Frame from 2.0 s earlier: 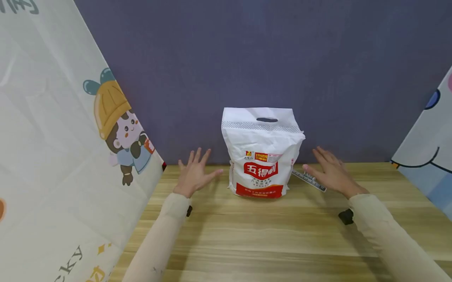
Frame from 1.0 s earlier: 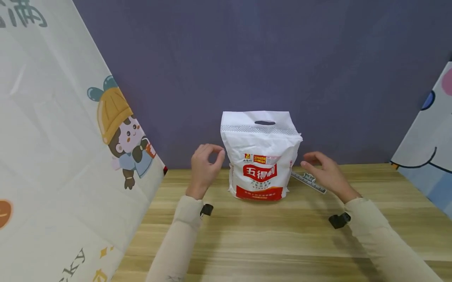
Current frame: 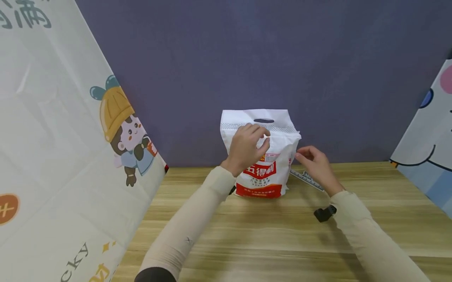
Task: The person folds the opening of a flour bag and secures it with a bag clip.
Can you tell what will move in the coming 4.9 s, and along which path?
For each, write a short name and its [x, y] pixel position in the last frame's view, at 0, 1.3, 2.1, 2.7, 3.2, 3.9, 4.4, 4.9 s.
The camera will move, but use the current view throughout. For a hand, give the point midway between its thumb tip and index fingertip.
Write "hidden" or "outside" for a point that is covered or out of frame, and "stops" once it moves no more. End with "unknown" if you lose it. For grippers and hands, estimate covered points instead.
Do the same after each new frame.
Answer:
left hand: [270, 137] [285, 110] [279, 115] [276, 114] [274, 113] [271, 112] stops
right hand: [300, 153] [292, 142] [292, 145] [294, 147] stops

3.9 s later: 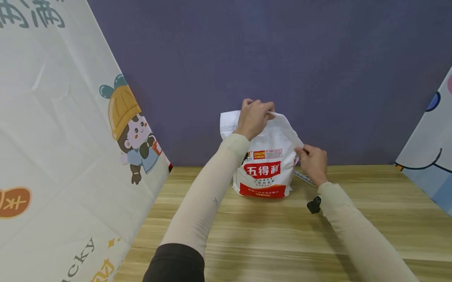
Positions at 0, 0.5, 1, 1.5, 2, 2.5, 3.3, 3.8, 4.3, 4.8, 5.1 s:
left hand: [276, 113] [276, 114] [275, 114] [277, 113] [277, 114] [274, 117] [290, 121] [291, 126] [290, 129] [286, 129] [283, 128]
right hand: [300, 151] [301, 152] [301, 149] [300, 147] [300, 145] [299, 146] [297, 143] stops

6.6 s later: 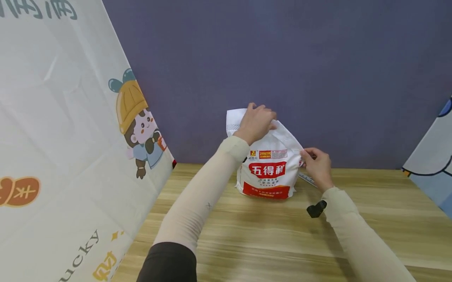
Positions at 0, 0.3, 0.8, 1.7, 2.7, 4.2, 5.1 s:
metal bag clip: [307, 179] [307, 179] [307, 179] [307, 179] [313, 180] [318, 178] [318, 159]
right hand: [305, 152] [307, 154] [308, 157] [318, 164] [323, 180] [328, 177] [328, 159]

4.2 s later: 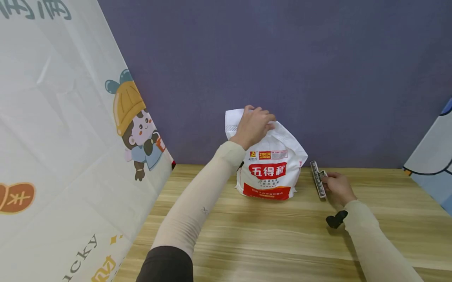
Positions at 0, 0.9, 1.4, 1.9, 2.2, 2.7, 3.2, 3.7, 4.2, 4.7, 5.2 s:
metal bag clip: [319, 179] [320, 160] [318, 152] [314, 147] [311, 145] [304, 140] [297, 138] [294, 140] [292, 142] [292, 144] [292, 146]
right hand: [329, 177] [329, 159] [328, 152] [325, 147] [322, 143] [315, 136] [308, 133] [305, 134] [302, 137] [301, 139] [301, 141]

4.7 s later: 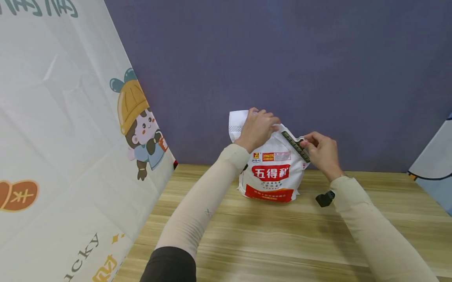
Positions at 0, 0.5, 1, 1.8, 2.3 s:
right hand: [305, 141] [306, 143] [306, 143] [308, 151] [309, 157]

